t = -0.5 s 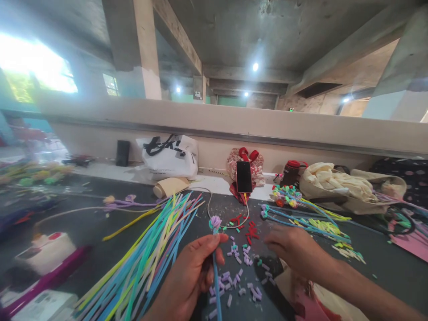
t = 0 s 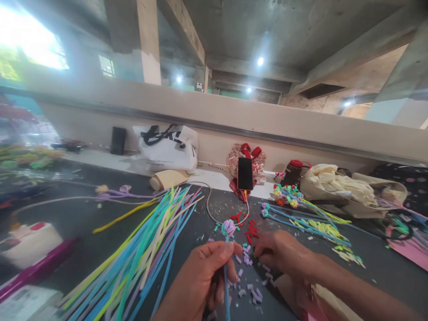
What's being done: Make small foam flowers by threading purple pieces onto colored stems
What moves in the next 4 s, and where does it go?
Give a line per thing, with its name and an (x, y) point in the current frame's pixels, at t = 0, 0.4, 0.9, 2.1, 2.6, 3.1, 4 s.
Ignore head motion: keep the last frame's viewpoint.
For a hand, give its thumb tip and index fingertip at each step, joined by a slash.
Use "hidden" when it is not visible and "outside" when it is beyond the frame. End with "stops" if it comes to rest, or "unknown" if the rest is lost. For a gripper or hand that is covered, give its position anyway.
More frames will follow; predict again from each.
purple foam flower on blue stem: (227, 250) (228, 249) (228, 250) (234, 256) (235, 260) (245, 284) (249, 288)
small green foam piece: hidden hidden hidden (242, 257) (246, 260) (252, 260) hidden
left hand: (231, 242)/(239, 251) (233, 243)/(242, 253) (234, 244)/(242, 254) (243, 255)/(244, 276) (245, 260)/(248, 277) (256, 281)/(265, 306) (259, 290)/(268, 319)
right hand: (266, 256)/(260, 262) (263, 256)/(261, 263) (259, 248)/(259, 253) (242, 258)/(244, 265) (254, 257)/(255, 266) (256, 254)/(255, 259) (258, 265)/(257, 272)

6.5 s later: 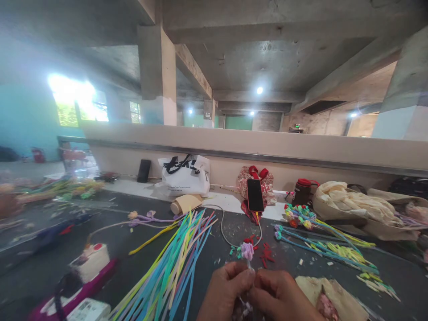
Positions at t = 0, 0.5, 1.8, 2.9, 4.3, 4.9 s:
purple foam flower on blue stem: (249, 267) (246, 267) (233, 257) (250, 270) (288, 289) (290, 291)
small green foam piece: hidden hidden (252, 250) hidden (299, 299) (298, 289)
left hand: (254, 273)/(249, 280) (249, 265)/(246, 279) (237, 252)/(239, 256) (255, 266)/(255, 273) (294, 289)/(295, 317) (297, 283)/(299, 312)
right hand: (247, 291)/(254, 309) (279, 304)/outside (260, 251)/(258, 256) (294, 313)/(284, 314) (302, 297)/(302, 305) (306, 288)/(304, 297)

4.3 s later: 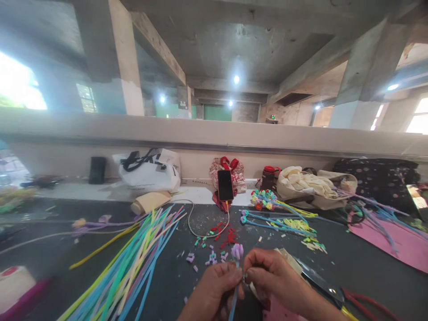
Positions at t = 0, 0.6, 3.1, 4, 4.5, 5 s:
purple foam flower on blue stem: (237, 269) (236, 271) (224, 261) (226, 262) (223, 258) (230, 263)
pink hot glue gun: (280, 312) (280, 312) (257, 258) (250, 263) (260, 258) (259, 278)
left hand: (241, 268)/(241, 291) (242, 263)/(242, 287) (226, 265)/(224, 267) (229, 267)/(226, 269) (228, 260)/(224, 267) (235, 259)/(232, 282)
right hand: (247, 274)/(247, 280) (251, 265)/(250, 272) (233, 252)/(235, 262) (227, 258)/(226, 269) (257, 253)/(248, 260) (259, 270)/(256, 272)

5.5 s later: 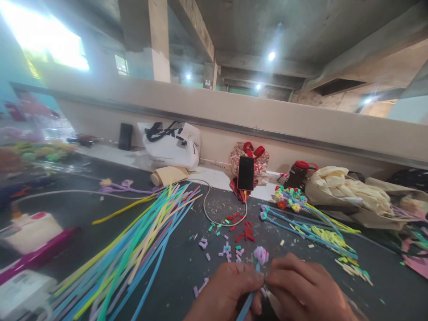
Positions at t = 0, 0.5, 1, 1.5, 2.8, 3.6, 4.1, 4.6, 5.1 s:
purple foam flower on blue stem: (257, 272) (259, 297) (261, 301) (261, 303) (260, 268) (224, 236) (210, 230) (228, 240) (236, 244)
left hand: (261, 277)/(259, 310) (262, 299)/(261, 313) (263, 304)/(260, 320) (264, 305)/outside (256, 275)/(255, 286) (226, 231)/(230, 245) (213, 221)/(218, 231) (233, 237)/(231, 254) (243, 242)/(239, 256)
right hand: (274, 287)/(266, 284) (276, 267)/(278, 276) (273, 278)/(278, 291) (271, 280)/(279, 293) (288, 248)/(277, 242) (257, 247)/(250, 251) (241, 246)/(238, 249) (261, 261)/(249, 261) (252, 252)/(251, 254)

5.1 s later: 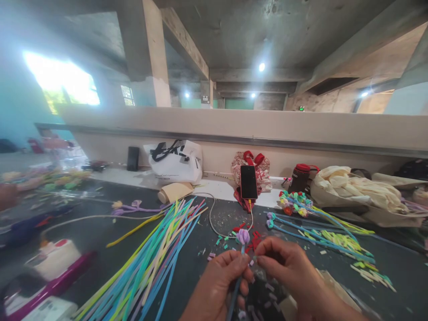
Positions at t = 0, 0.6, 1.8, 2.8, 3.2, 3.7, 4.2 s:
purple foam flower on blue stem: (242, 256) (243, 260) (249, 263) (251, 263) (248, 264) (253, 271) (257, 276)
small pale foam piece: (253, 261) (253, 263) (260, 269) (261, 268) hidden hidden hidden
left hand: (248, 253)/(246, 268) (251, 259)/(252, 281) (257, 263)/(258, 288) (258, 265)/(258, 292) (256, 263)/(256, 286) (261, 267)/(260, 285) (266, 274)/(263, 294)
right hand: (258, 263)/(258, 265) (267, 265)/(259, 267) (259, 269)/(262, 276) (259, 268)/(261, 275) (262, 269)/(262, 274) (293, 302)/outside (305, 303)/(309, 318)

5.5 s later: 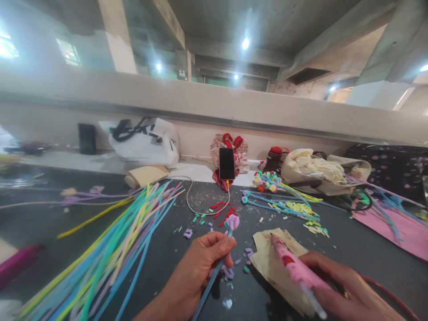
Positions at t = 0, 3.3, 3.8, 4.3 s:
purple foam flower on blue stem: (227, 242) (240, 244) (238, 244) (218, 234)
pink hot glue gun: (298, 270) (298, 260) (289, 271) (282, 279)
left hand: (236, 237)/(232, 249) (245, 241)/(248, 259) (239, 238)/(242, 252) (221, 223)/(225, 228)
right hand: (311, 290)/(296, 270) (263, 248)/(254, 257) unknown

